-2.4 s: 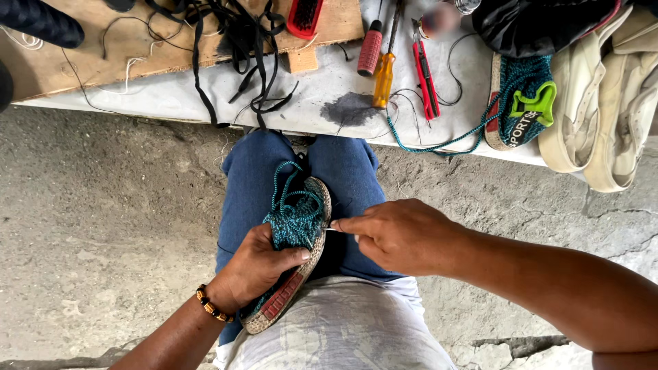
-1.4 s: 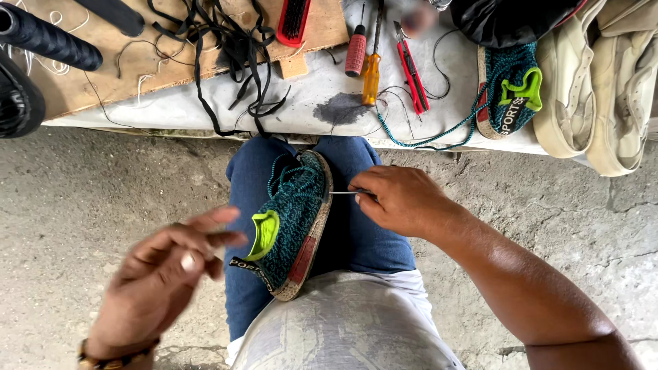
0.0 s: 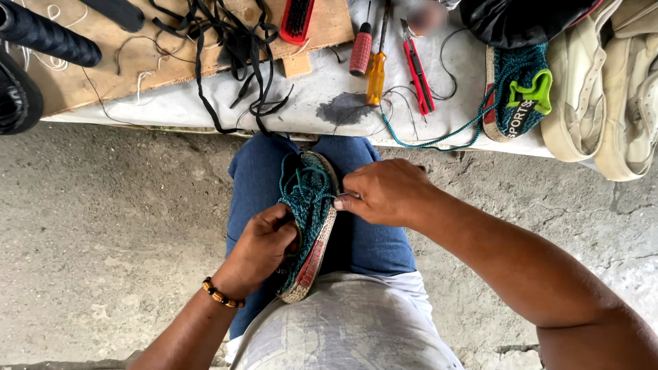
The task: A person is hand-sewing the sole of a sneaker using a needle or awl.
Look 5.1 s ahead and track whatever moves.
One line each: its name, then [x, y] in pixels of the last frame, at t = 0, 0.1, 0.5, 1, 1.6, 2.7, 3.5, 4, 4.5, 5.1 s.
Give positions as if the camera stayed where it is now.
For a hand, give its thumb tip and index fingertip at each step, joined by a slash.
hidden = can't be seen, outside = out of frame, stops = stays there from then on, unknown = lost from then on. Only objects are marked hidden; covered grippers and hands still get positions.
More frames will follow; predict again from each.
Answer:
teal knit sneaker with lime collar: [306, 224] [308, 224] [311, 217] [306, 220] [310, 220] [308, 218] [308, 217] [308, 219] [321, 226] [315, 221]
sewing awl with dark wooden handle: [347, 195] [357, 192] [399, 210] [346, 189] [356, 179] [368, 185] [364, 184] [368, 185] [399, 180] [389, 202]
left hand: [296, 227]/[302, 232] [295, 224]/[300, 232] [295, 228]/[300, 229] [194, 240]/[210, 216] [260, 233]/[259, 228] [284, 242]/[287, 227] [310, 245]/[284, 253] [306, 240]/[285, 251] [323, 244]/[306, 258] [318, 244]/[297, 252]
right hand: [337, 201]/[359, 203] [338, 197]/[368, 200] [384, 172]/[383, 192] [326, 208]/[349, 201] [370, 181]/[353, 173] [380, 188]/[366, 183] [372, 187]/[361, 182] [374, 187]/[363, 185] [391, 181]/[385, 154] [378, 188]/[381, 206]

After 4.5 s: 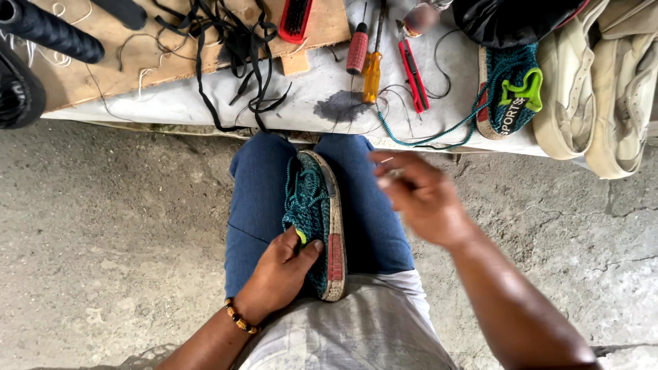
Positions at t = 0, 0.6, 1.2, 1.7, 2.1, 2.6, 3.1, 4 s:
teal knit sneaker with lime collar: [317, 223] [310, 217] [311, 218] [313, 216] [289, 250] [291, 249] [291, 245] [291, 242]
sewing awl with dark wooden handle: [393, 175] [382, 195] [342, 176] [391, 178] [381, 205] [363, 199] [358, 237] [358, 235]
left hand: [318, 241]/[301, 253] [313, 240]/[292, 248] [261, 253]/[237, 281] [327, 227]/[297, 242] [293, 244]/[273, 252] [309, 247]/[306, 251] [304, 246]/[307, 232] [303, 238]/[303, 226]
right hand: [385, 176]/[379, 150] [372, 181]/[374, 199] [321, 190]/[347, 188] [385, 176]/[379, 165] [378, 215]/[368, 215] [370, 209]/[355, 200] [366, 246]/[346, 222] [361, 240]/[340, 221]

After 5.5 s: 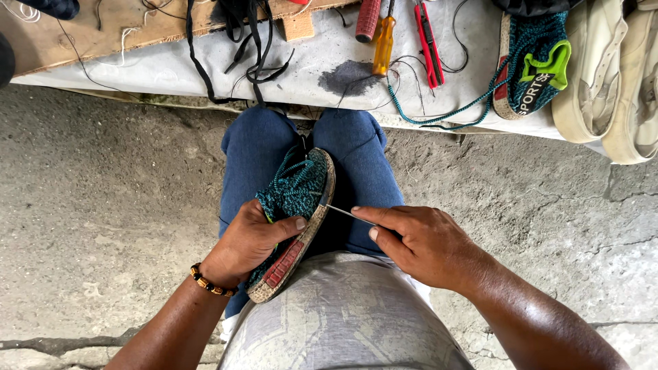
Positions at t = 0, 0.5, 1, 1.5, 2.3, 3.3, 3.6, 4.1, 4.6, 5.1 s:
teal knit sneaker with lime collar: [293, 223] [294, 222] [287, 219] [295, 212] [302, 209] [308, 202] [304, 200] stops
sewing awl with dark wooden handle: [366, 221] [351, 206] [348, 191] [362, 178] [343, 184] [409, 192] [353, 175] [358, 160] [357, 167] [359, 176]
left hand: [306, 221]/[307, 214] [313, 221]/[310, 215] [301, 207]/[299, 207] [229, 233]/[233, 220] [300, 201]/[314, 200] [302, 200]/[311, 190] [266, 227]/[284, 203] [253, 214]/[248, 187] [250, 210]/[253, 208] [269, 222]/[270, 216]
right hand: [375, 227]/[352, 208] [372, 215]/[341, 202] [351, 195]/[333, 187] [365, 185]/[349, 175] [337, 189]/[348, 192] [391, 159]/[396, 178] [325, 194]/[354, 189] [369, 168]/[356, 159] [362, 173]/[350, 166] [363, 181]/[354, 174]

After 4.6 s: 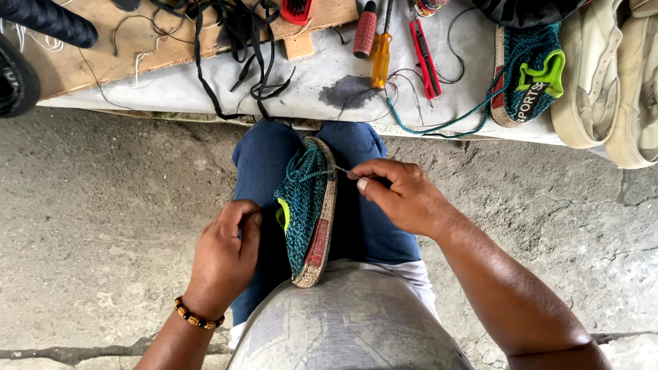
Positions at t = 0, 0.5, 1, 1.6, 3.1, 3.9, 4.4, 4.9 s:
sewing awl with dark wooden handle: [358, 177] [360, 186] [359, 189] [361, 204] [361, 183] [360, 176] [368, 178] [385, 195]
left hand: [255, 220]/[258, 219] [273, 232]/[274, 226] [294, 234]/[297, 219] [282, 234]/[291, 236] [261, 232]/[266, 218] [263, 236]/[267, 233] [255, 240]/[250, 250] [278, 237]/[284, 233]
right hand: [362, 183]/[351, 176] [364, 191]/[356, 184] [366, 193]/[355, 186] [363, 210]/[351, 207] [366, 189]/[359, 182] [373, 177]/[359, 172] [361, 182]/[356, 160] [370, 175]/[377, 194]

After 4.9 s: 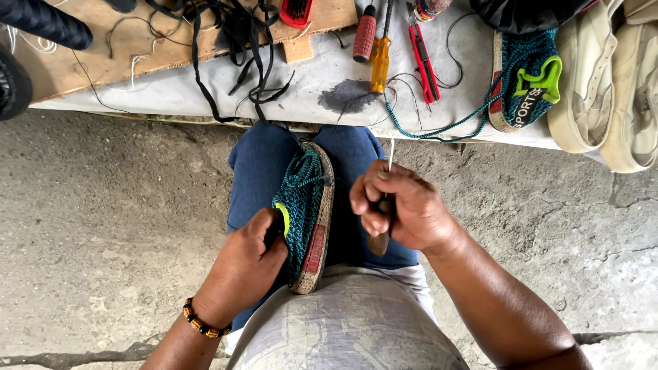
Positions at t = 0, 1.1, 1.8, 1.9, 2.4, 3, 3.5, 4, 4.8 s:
sewing awl with dark wooden handle: [386, 198] [393, 187] [371, 207] [371, 207] [363, 198] [344, 191] [360, 188] [363, 189] [346, 188]
left hand: [277, 239]/[283, 235] [324, 221]/[288, 241] [324, 214]/[324, 204] [324, 213]/[325, 202] [325, 221]/[325, 213] [321, 219]/[319, 212] [286, 229]/[271, 234] [221, 245]/[221, 225] [314, 208]/[324, 217]
right hand: [371, 178]/[378, 197] [384, 186]/[378, 174] [378, 213]/[357, 191] [380, 214]/[357, 192] [385, 202]/[360, 193] [360, 193]/[337, 190] [370, 195]/[349, 184] [370, 196]/[355, 185] [340, 194]/[347, 194]

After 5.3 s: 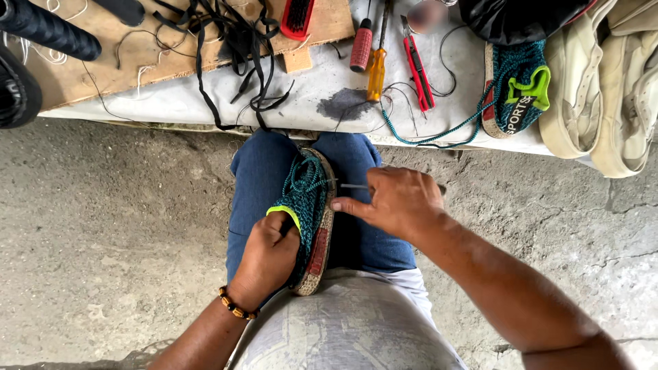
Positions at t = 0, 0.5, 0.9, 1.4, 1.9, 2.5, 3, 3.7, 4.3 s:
sewing awl with dark wooden handle: [368, 187] [386, 204] [353, 193] [352, 193] [355, 194] [356, 203] [355, 199] [352, 209] [356, 187]
left hand: [296, 225]/[295, 233] [269, 245]/[282, 229] [210, 243]/[222, 220] [252, 240]/[255, 235] [252, 259]/[242, 273] [271, 250]/[273, 246] [274, 253]/[274, 254] [277, 252]/[269, 254] [275, 256]/[266, 246]
right hand: [335, 202]/[375, 200] [381, 194]/[376, 210] [358, 199]/[347, 189] [353, 201]/[345, 194] [357, 201]/[350, 193] [363, 204]/[350, 198] [360, 204]/[349, 198] [356, 211]/[343, 205] [356, 197]/[345, 190]

